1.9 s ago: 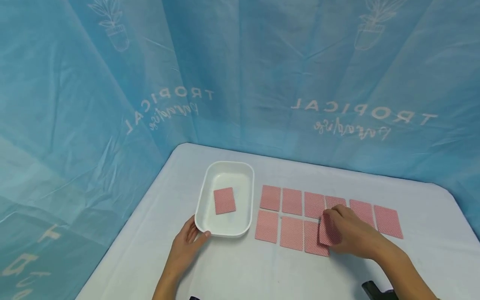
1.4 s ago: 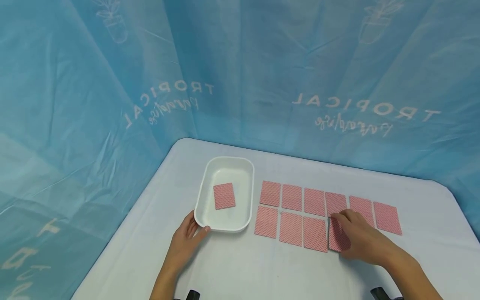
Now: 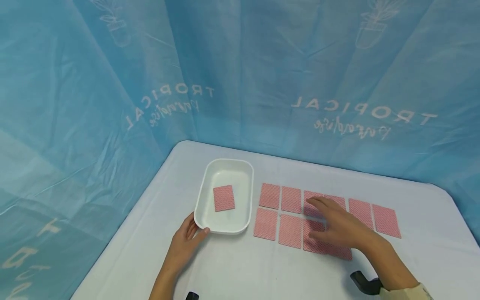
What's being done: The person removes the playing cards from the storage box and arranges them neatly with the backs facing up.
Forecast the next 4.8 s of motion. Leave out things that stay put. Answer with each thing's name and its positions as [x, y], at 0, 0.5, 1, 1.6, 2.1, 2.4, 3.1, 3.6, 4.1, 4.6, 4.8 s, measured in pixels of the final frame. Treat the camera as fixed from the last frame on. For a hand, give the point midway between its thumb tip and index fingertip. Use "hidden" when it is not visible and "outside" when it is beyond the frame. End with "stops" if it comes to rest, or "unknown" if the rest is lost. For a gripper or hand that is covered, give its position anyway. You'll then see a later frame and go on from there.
right hand: [309, 217] [285, 206] [264, 199] [244, 197] [235, 197] [230, 197] [222, 198] [223, 199] stops

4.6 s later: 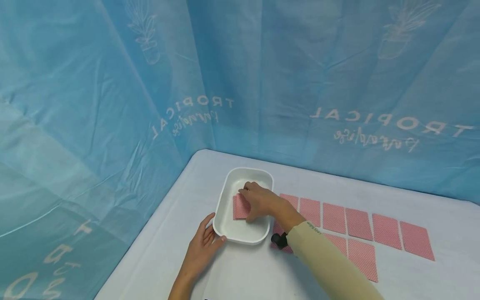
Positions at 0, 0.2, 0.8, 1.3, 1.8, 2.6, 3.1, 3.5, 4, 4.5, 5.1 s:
red-backed playing card: [243, 206] [244, 206] [249, 204] [254, 199] [264, 200] [282, 207] [298, 213] [310, 217] [327, 224] [340, 230] [358, 241]
right hand: [243, 205] [243, 206] [247, 204] [253, 199] [263, 199] [280, 207] [294, 212] [307, 217] [324, 225] [337, 230] [355, 242]

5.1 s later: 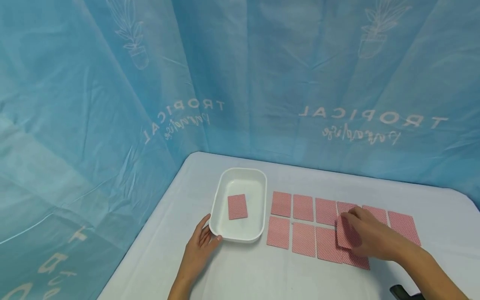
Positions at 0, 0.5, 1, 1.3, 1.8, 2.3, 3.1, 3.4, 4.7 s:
red-backed playing card: [348, 232] [358, 237] [366, 243] [373, 245] [383, 251] stops
right hand: [346, 233] [357, 239] [365, 243] [371, 247] [380, 253] [380, 257] [350, 231] [336, 224] [292, 206]

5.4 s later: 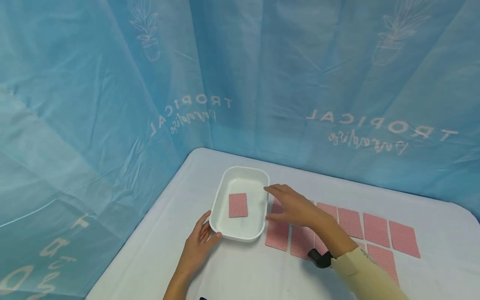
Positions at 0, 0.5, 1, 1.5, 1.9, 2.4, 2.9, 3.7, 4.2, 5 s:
red-backed playing card: [238, 205] [238, 205] [238, 205] [238, 205] [238, 206] [238, 206] [240, 207] [243, 201] [250, 195] [261, 196]
right hand: [266, 203] [248, 203] [238, 204] [235, 205] [235, 205] [233, 206] [237, 208] [242, 200] [250, 195] [260, 197]

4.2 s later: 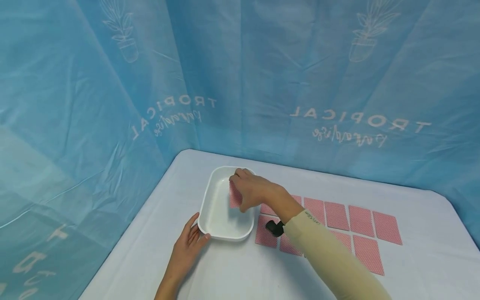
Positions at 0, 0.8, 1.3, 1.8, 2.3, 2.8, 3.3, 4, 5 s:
red-backed playing card: [237, 194] [247, 195] [256, 197] [265, 199] [275, 202] [283, 206] [294, 210] [307, 216] [329, 226]
right hand: [238, 195] [248, 195] [252, 198] [262, 200] [274, 203] [279, 207] [291, 211] [304, 218] [326, 227]

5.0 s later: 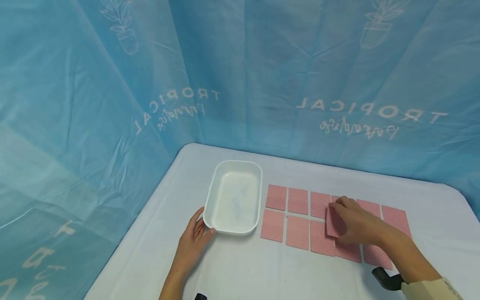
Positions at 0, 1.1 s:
red-backed playing card: [336, 222] [364, 234]
right hand: [333, 222] [361, 237]

